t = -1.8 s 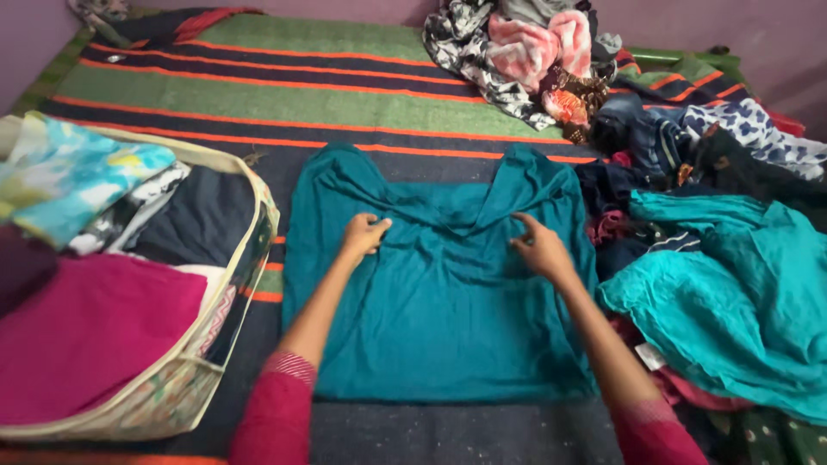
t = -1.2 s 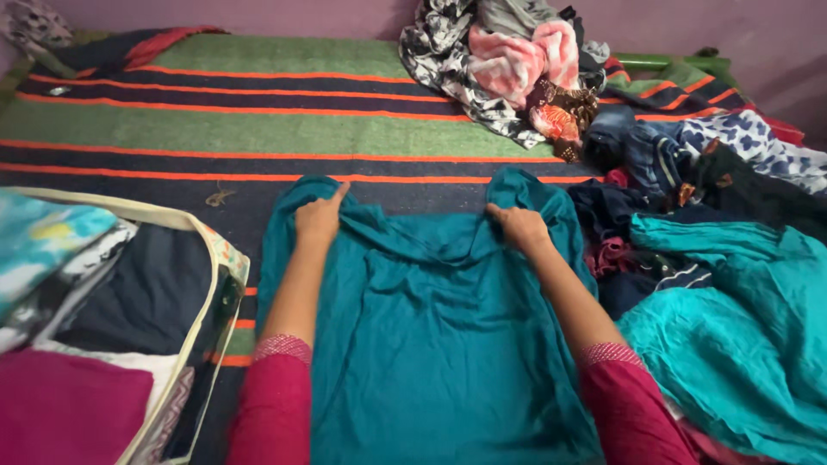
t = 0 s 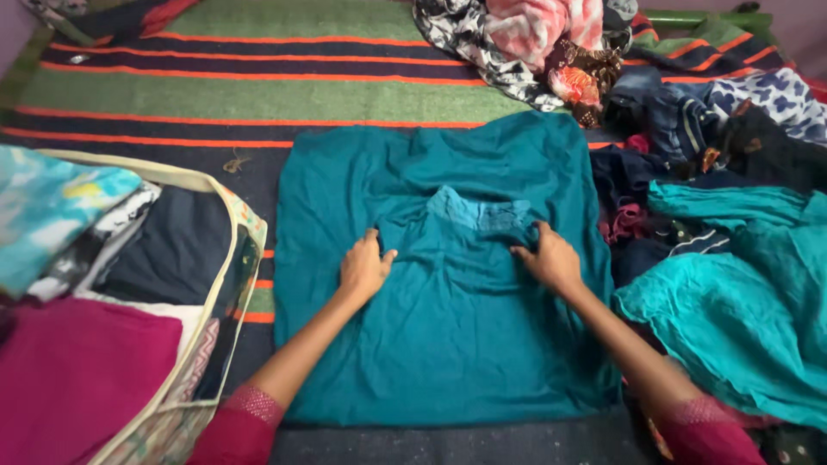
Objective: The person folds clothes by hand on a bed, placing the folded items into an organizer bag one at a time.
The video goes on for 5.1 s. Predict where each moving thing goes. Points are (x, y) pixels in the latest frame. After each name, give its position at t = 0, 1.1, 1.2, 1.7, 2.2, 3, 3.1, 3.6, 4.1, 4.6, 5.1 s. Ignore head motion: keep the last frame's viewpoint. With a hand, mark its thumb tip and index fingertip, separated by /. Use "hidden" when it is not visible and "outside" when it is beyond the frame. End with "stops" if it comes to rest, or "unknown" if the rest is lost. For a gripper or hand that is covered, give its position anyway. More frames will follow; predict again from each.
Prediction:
dark teal garment: (443, 278) (436, 259) (434, 261) (433, 277) (442, 276) (452, 273) (452, 273) (491, 265) (514, 265) (509, 265) (455, 278)
left hand: (394, 252)/(376, 238) (362, 387)/(363, 342) (343, 396)/(351, 353) (294, 419)/(324, 391) (286, 358)/(262, 327) (300, 241)/(300, 220) (307, 213)/(302, 192) (414, 123)/(400, 99) (455, 205)/(432, 181) (464, 340)/(462, 309) (329, 354)/(350, 329)
right hand: (514, 249)/(538, 225) (540, 335)/(564, 302) (557, 330)/(574, 306) (580, 344)/(593, 321) (349, 447)/(358, 383) (334, 400)/(325, 361) (331, 405)/(328, 367) (441, 363)/(451, 333) (567, 354)/(573, 350) (566, 351)/(571, 338) (465, 409)/(488, 372)

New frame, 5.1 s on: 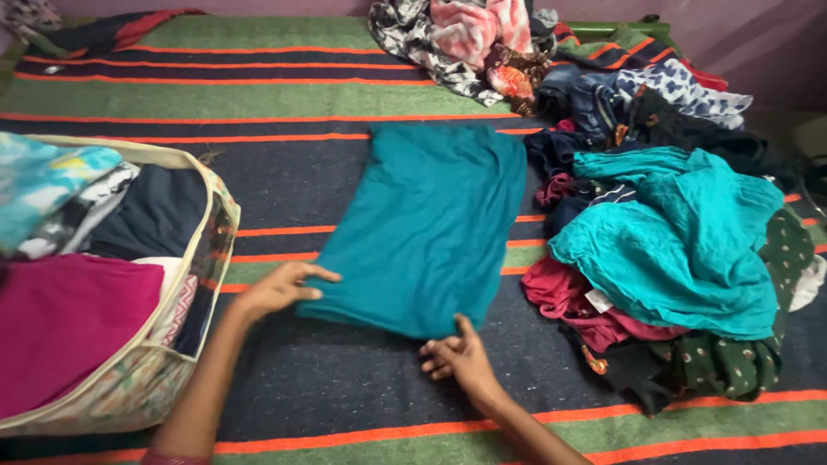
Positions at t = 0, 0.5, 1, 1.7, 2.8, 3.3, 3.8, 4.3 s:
dark teal garment: (424, 230) (425, 227) (419, 227) (419, 229) (439, 227) (443, 117) (430, 238) (424, 255)
left hand: (316, 299)/(334, 279) (435, 355)/(432, 310) (416, 311)/(414, 290) (430, 347)/(443, 317) (332, 296)/(343, 256) (272, 106)/(288, 59) (295, 301)/(325, 284) (333, 339)/(342, 302)
right hand: (437, 339)/(458, 313) (514, 264)/(517, 252) (492, 179)/(501, 164) (510, 157)/(500, 138) (555, 187)/(551, 185) (614, 64)/(612, 68) (538, 272)/(556, 254) (547, 278)/(589, 255)

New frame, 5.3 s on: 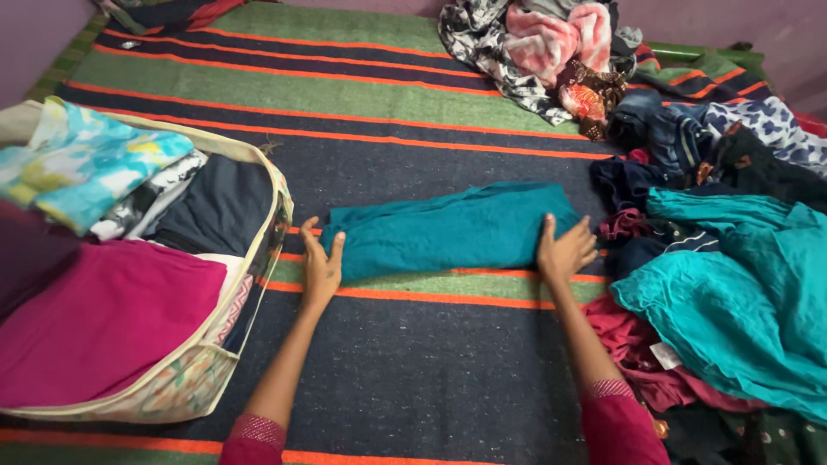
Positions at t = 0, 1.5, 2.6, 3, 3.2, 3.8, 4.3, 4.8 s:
dark teal garment: (450, 232) (452, 241) (457, 238) (460, 244) (458, 246) (470, 262) (471, 253) (472, 251)
left hand: (342, 235)/(315, 219) (342, 241)/(327, 233) (352, 246)/(318, 245) (357, 258)/(341, 248) (354, 261)/(333, 238) (437, 293)/(423, 253) stops
right hand: (548, 215)/(591, 212) (476, 222)/(495, 213) (383, 250)/(400, 217) (362, 270)/(375, 235) (367, 272)/(375, 241) (456, 275)/(450, 260) (443, 279)/(457, 252) (421, 277)/(418, 253)

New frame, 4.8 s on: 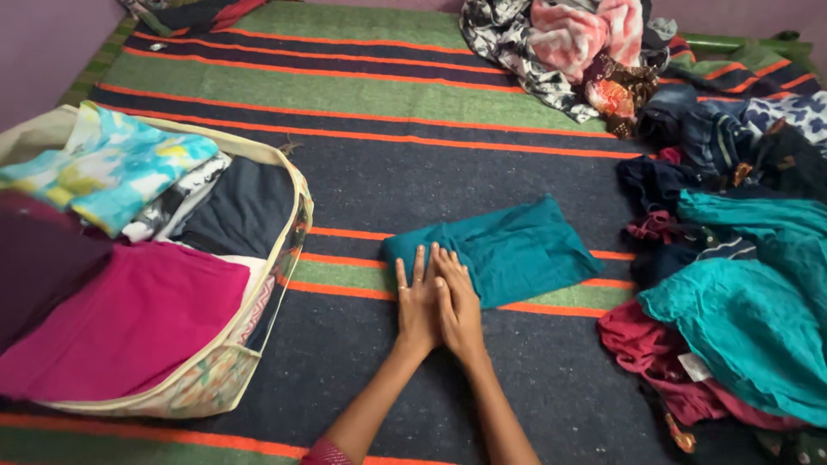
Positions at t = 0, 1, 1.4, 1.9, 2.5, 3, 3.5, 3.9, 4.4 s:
dark teal garment: (494, 253) (506, 257) (447, 301) (439, 318) (427, 316) (319, 173) (232, 201) (250, 198) (227, 198)
left hand: (456, 288)/(448, 249) (423, 278)/(443, 268) (376, 268)/(428, 267) (403, 279)/(404, 267) (394, 292)/(402, 286) (253, 231)/(222, 186) (230, 289)/(207, 255) (187, 249)/(180, 242) (283, 232)/(252, 165)
right hand: (441, 279)/(438, 255) (472, 296)/(495, 266) (499, 292)/(464, 288) (482, 292)/(470, 299) (482, 291)/(461, 292) (330, 171)/(346, 83) (205, 157)/(210, 162) (225, 163)/(258, 138) (292, 157)/(277, 149)

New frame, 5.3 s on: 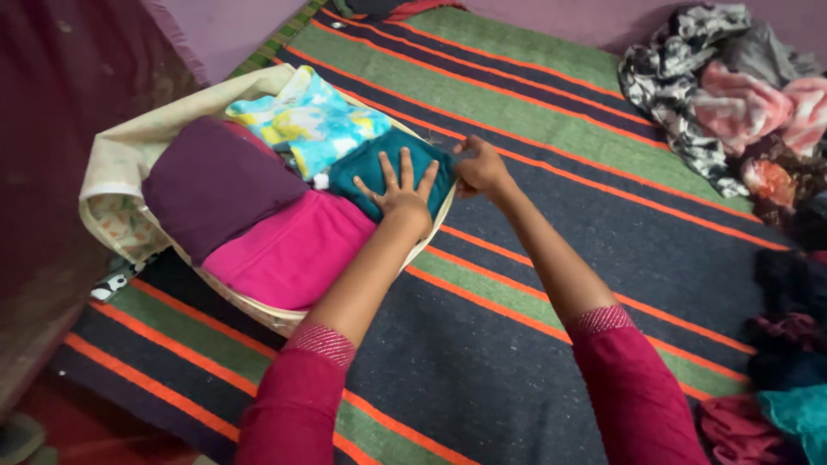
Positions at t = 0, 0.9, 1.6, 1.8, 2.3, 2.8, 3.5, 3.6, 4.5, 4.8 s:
dark teal garment: (390, 178) (384, 179) (389, 184) (383, 178) (395, 181) (394, 183) (396, 172) (396, 172) (408, 193) (513, 243)
cream fabric organizer bag: (282, 194) (279, 197) (281, 198) (268, 193) (280, 200) (280, 200) (280, 200) (285, 203) (306, 207) (431, 221)
left hand: (416, 226)/(433, 166) (440, 163)/(430, 134) (444, 177)/(422, 131) (427, 160)/(406, 117) (381, 219)/(342, 158) (376, 219)/(344, 173) (374, 293)/(358, 278) (339, 284)/(312, 253) (215, 273)/(251, 250) (310, 230)/(349, 223)
right hand: (458, 168)/(458, 151) (451, 160)/(455, 150) (448, 160)/(450, 151) (437, 152)/(435, 136) (363, 164)/(362, 136) (355, 197)/(349, 149) (456, 169)/(460, 161) (455, 153)/(459, 144) (455, 155)/(463, 160) (586, 231)/(583, 239)

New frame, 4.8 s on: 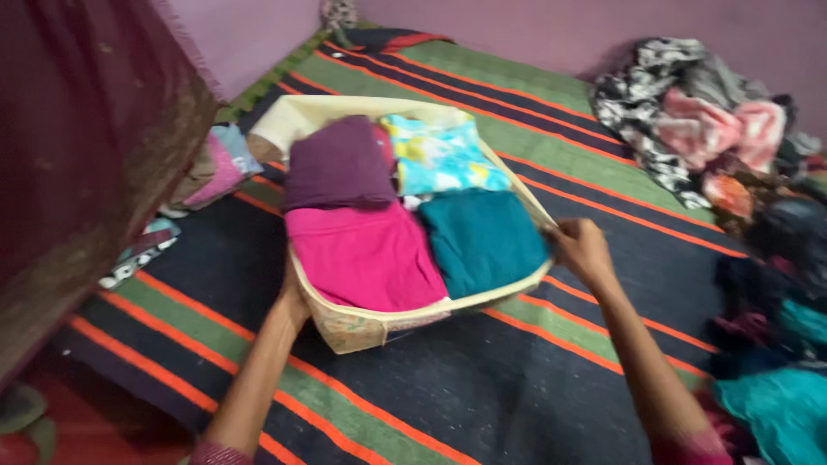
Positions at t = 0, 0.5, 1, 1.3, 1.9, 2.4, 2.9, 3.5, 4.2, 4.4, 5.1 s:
dark teal garment: (482, 240) (646, 355) stops
cream fabric organizer bag: (401, 217) (589, 272) (580, 276) (573, 267) (581, 265) (575, 271) (576, 265) (579, 270) stops
left hand: (293, 234)/(330, 228) (467, 222)/(491, 242) (458, 283)/(432, 271) (450, 288)/(432, 300) (463, 261)/(448, 266) (448, 243)/(450, 260) (454, 212)/(455, 237) (505, 137)/(503, 136) (516, 177)/(485, 151) (548, 205)/(529, 170) (589, 244)/(590, 207)
right hand: (546, 226)/(546, 234) (720, 389)/(712, 393) (492, 275)/(478, 249) (467, 261)/(455, 226) (466, 281)/(471, 235) (456, 298)/(457, 251) (512, 196)/(510, 202) (499, 192)/(505, 173) (504, 187)/(515, 162) (592, 209)/(580, 182) (604, 233)/(617, 207)

